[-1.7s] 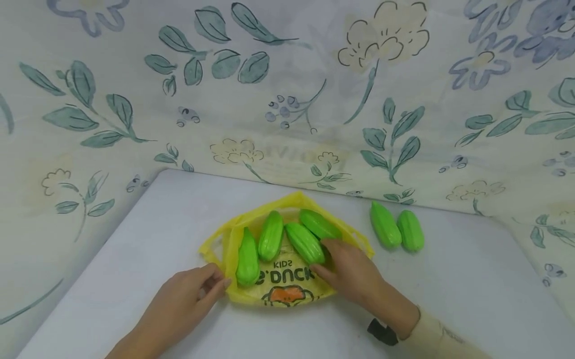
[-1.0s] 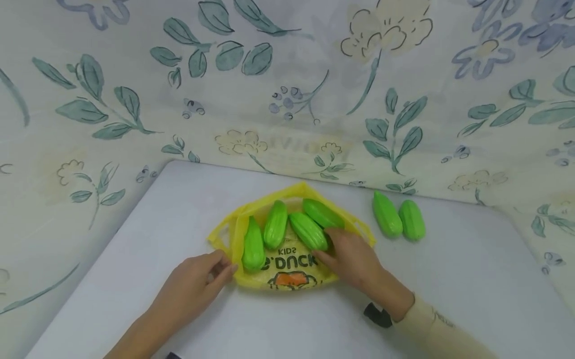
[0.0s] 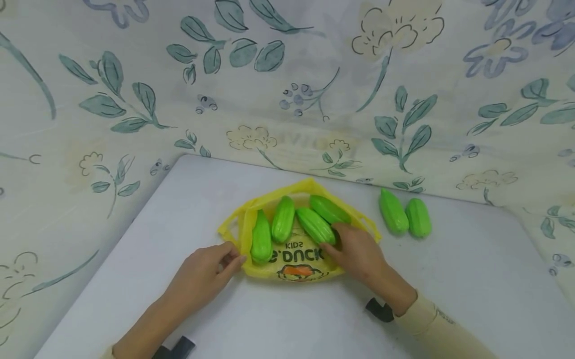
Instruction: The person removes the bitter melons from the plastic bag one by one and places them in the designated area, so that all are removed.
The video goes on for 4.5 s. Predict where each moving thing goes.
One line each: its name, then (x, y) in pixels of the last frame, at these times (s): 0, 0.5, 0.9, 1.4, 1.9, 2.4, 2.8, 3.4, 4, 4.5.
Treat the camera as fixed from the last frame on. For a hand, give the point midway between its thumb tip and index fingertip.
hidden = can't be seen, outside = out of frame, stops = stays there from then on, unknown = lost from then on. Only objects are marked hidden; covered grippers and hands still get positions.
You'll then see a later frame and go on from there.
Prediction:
green toy bitter melon: (316, 226) (318, 227) (320, 228) (328, 227) (336, 230) (342, 231) (350, 231) (356, 230) (362, 229) (370, 228)
right hand: (312, 236) (315, 237) (319, 237) (329, 237) (335, 240) (341, 242) (347, 241) (353, 242) (360, 241) (367, 240)

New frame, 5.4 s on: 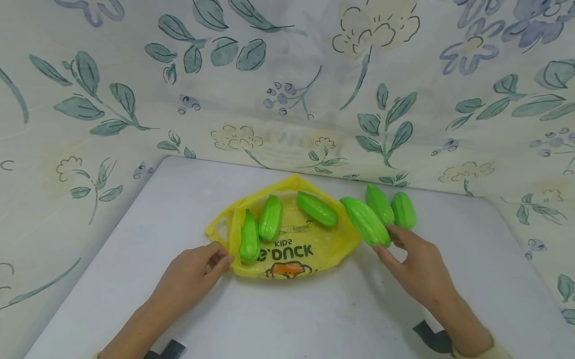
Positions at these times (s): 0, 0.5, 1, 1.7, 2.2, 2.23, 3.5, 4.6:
green toy bitter melon: (366, 222) (372, 222) (380, 219) (388, 218) (398, 216) (399, 216) (421, 208) (430, 208)
right hand: (364, 234) (369, 232) (377, 231) (384, 232) (392, 230) (392, 230) (414, 222) (423, 220)

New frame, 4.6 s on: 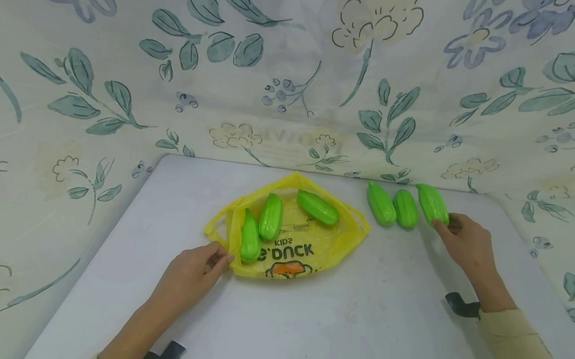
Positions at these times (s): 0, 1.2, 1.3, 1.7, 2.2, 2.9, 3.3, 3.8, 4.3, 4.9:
green toy bitter melon: (433, 205) (425, 213) stops
right hand: (425, 218) (419, 224) (419, 224) (418, 224) (418, 224) (417, 224) (415, 224) (417, 224) (416, 222) (408, 219)

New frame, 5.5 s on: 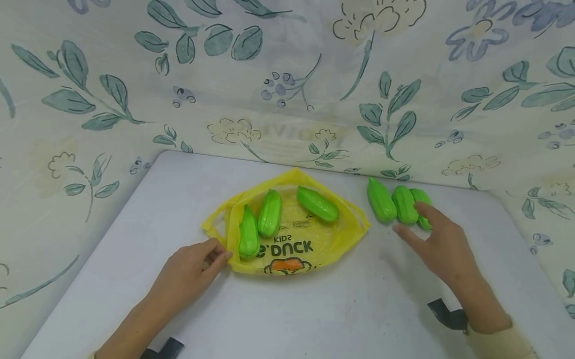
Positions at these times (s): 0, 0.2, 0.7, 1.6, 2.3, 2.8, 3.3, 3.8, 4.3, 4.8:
right hand: (390, 214) (383, 215) (364, 224) (337, 231) (328, 232) (319, 227) (315, 223) (311, 220) (308, 215) (308, 214)

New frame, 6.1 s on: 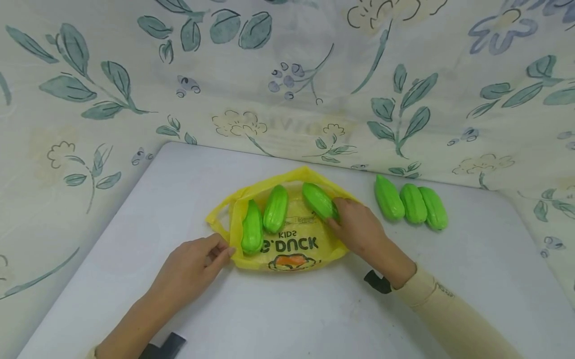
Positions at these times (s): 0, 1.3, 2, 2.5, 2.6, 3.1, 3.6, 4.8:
green toy bitter melon: (320, 202) (322, 206) (324, 209) (326, 212) (327, 213) (332, 215) (339, 216) (356, 222)
right hand: (316, 214) (319, 219) (321, 222) (323, 225) (324, 226) (329, 229) (335, 230) (353, 236)

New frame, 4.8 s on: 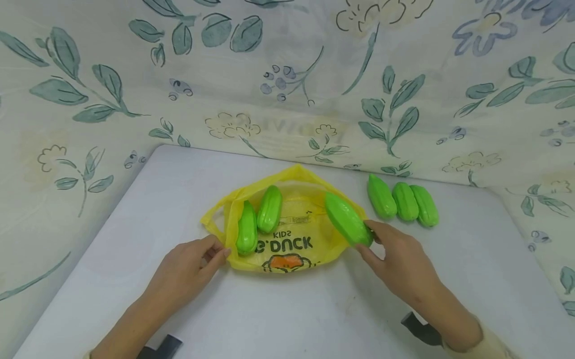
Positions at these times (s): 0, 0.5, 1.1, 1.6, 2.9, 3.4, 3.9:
green toy bitter melon: (349, 220) (356, 223) (365, 227) (373, 229) (399, 244) (398, 247) (398, 251)
right hand: (346, 234) (354, 237) (360, 243) (369, 244) (392, 259) stops

